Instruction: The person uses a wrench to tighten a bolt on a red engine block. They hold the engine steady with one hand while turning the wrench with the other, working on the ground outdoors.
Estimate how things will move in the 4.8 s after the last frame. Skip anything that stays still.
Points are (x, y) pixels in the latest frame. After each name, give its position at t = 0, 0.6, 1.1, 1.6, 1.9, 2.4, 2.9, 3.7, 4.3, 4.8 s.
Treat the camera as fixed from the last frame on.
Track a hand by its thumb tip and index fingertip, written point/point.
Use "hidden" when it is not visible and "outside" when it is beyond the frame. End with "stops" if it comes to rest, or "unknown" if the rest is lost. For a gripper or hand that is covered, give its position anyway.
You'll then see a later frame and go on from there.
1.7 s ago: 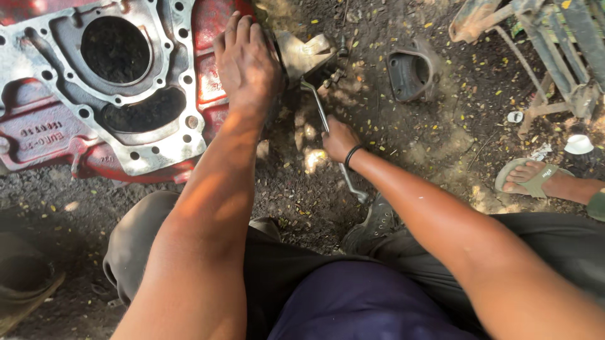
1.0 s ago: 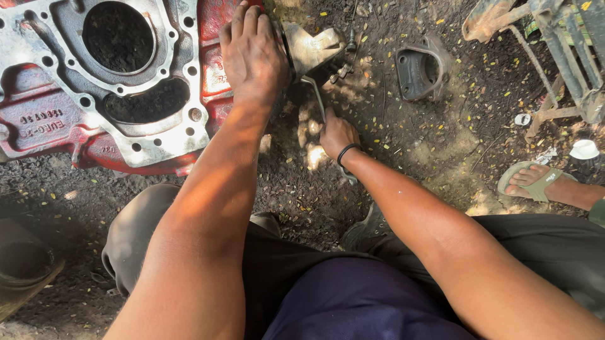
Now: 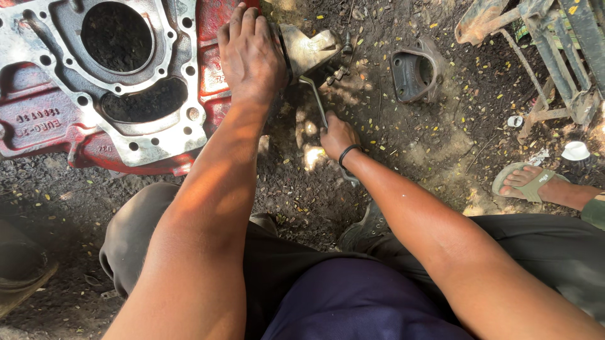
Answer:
silver offset ring wrench: (328, 129) (331, 135) (348, 127) (344, 108) (361, 40) (353, 75) (360, 110) (345, 135) (350, 123) (346, 118)
left hand: (269, 35)/(262, 19) (272, 27)/(262, 13) (271, 39)/(263, 14) (272, 29)/(264, 1) (271, 31)/(264, 3) (268, 32)/(261, 12) stops
right hand: (324, 130)/(329, 126) (327, 179)/(339, 183) (373, 147)/(361, 146) (391, 131)/(386, 121) outside (350, 90)/(379, 71) (369, 127)/(379, 131) (361, 178)/(367, 168) (364, 149)/(377, 151) (358, 136)/(364, 135)

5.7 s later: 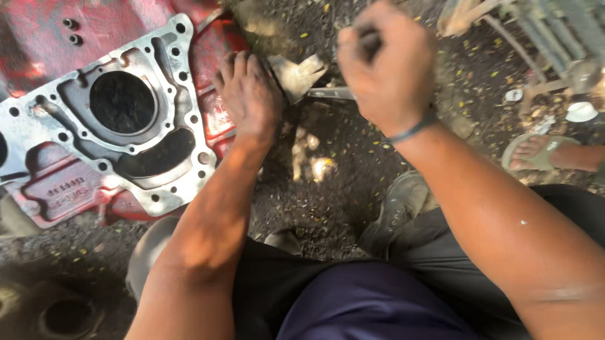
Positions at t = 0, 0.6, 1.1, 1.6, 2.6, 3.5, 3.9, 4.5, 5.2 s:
silver offset ring wrench: (344, 93) (350, 96) (346, 134) (343, 139) (337, 88) (339, 144) (338, 140) (346, 136) (328, 97)
right hand: (339, 22)/(353, 36) (361, 101)/(368, 89) (365, 158)/(370, 155) (366, 164)/(368, 159) (346, 30)/(351, 28) (357, 174)/(364, 171) (357, 159)/(361, 156) (356, 148)/(364, 139) (315, 77)/(335, 57)

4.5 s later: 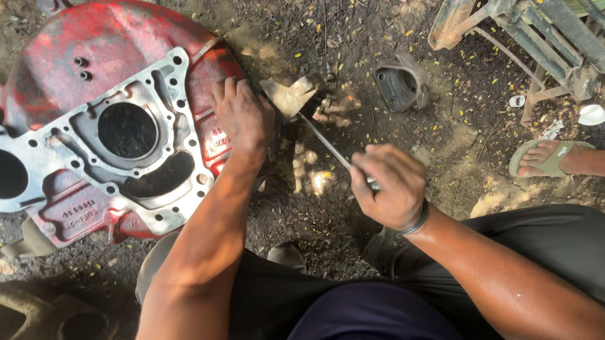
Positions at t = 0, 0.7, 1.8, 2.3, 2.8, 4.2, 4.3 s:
silver offset ring wrench: (338, 155) (321, 119) (333, 154) (332, 158) (330, 118) (340, 161) (337, 164)
left hand: (258, 96)/(249, 86) (252, 92)/(247, 89) (248, 93)/(246, 91) (246, 89)/(247, 92) (253, 93)/(249, 87) (247, 90)/(245, 88) (247, 89)/(245, 89)
right hand: (350, 166)/(357, 158) (307, 101)/(325, 81) (354, 180)/(361, 176) (357, 173)/(361, 171) (343, 66)/(353, 75) (360, 181)/(369, 181) (357, 166)/(364, 169)

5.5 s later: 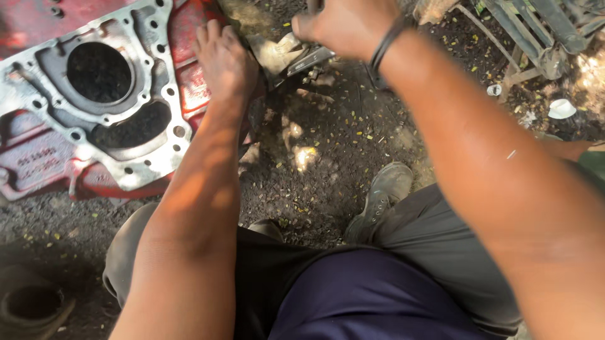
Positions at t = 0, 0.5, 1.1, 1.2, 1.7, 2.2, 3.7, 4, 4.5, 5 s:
silver offset ring wrench: hidden (329, 55) (322, 75) (316, 92) (304, 124) (307, 129) (319, 122) (324, 132) (369, 114) outside
left hand: (237, 43)/(233, 36) (238, 50)/(226, 23) (240, 56)/(227, 25) (239, 54)/(227, 25) (241, 56)/(226, 26) (240, 53)/(227, 31) (246, 45)/(231, 20) (243, 51)/(232, 29) (237, 46)/(233, 25) (235, 41)/(229, 24)

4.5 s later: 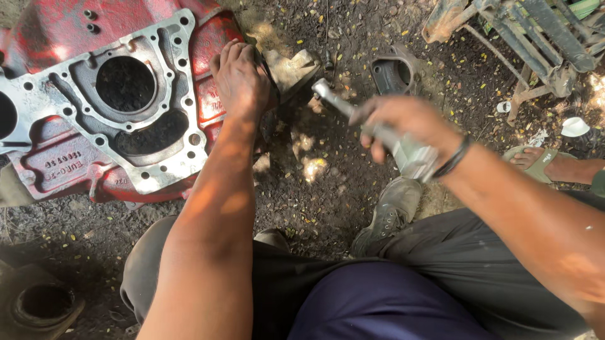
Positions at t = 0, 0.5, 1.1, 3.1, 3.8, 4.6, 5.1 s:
silver offset ring wrench: (371, 126) (337, 2) outside hidden (344, 110) (307, 144) (324, 134)
left hand: (253, 64)/(251, 46) (251, 60)/(247, 45) (251, 59)/(245, 43) (255, 52)/(248, 38) (306, 87)/(301, 98) (307, 117)/(305, 121) (329, 120)/(333, 127)
right hand: (369, 128)/(356, 123) outside/(313, 14) outside/(277, 4) unknown

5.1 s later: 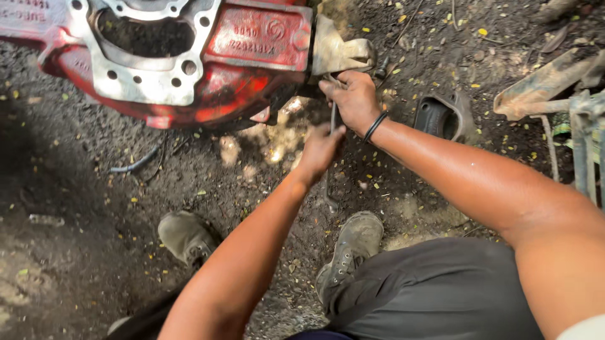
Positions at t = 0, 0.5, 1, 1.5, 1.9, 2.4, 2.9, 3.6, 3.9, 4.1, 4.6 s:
silver offset ring wrench: (331, 140) (327, 149) (340, 157) (322, 133) (327, 129) (328, 142) (345, 160) (340, 148) (344, 164) (330, 150) (338, 153)
left hand: (342, 129)/(342, 138) (341, 177)/(339, 175) (352, 194)/(352, 186) (324, 156)/(322, 154) (333, 152)/(329, 153) (338, 173)/(333, 171) (356, 192)/(358, 188) (353, 175)/(351, 175) (359, 193)/(360, 189) (338, 184)/(338, 181) (357, 184)/(346, 184)
right hand: (322, 83)/(328, 90) (317, 90)/(316, 92) (324, 97)/(326, 104) (326, 86)/(335, 82) (325, 85)/(333, 82) (320, 88)/(326, 90) (326, 99)/(327, 99) (323, 82)/(326, 86) (326, 98)/(326, 102) (325, 99)/(327, 100) (322, 91)/(323, 95)

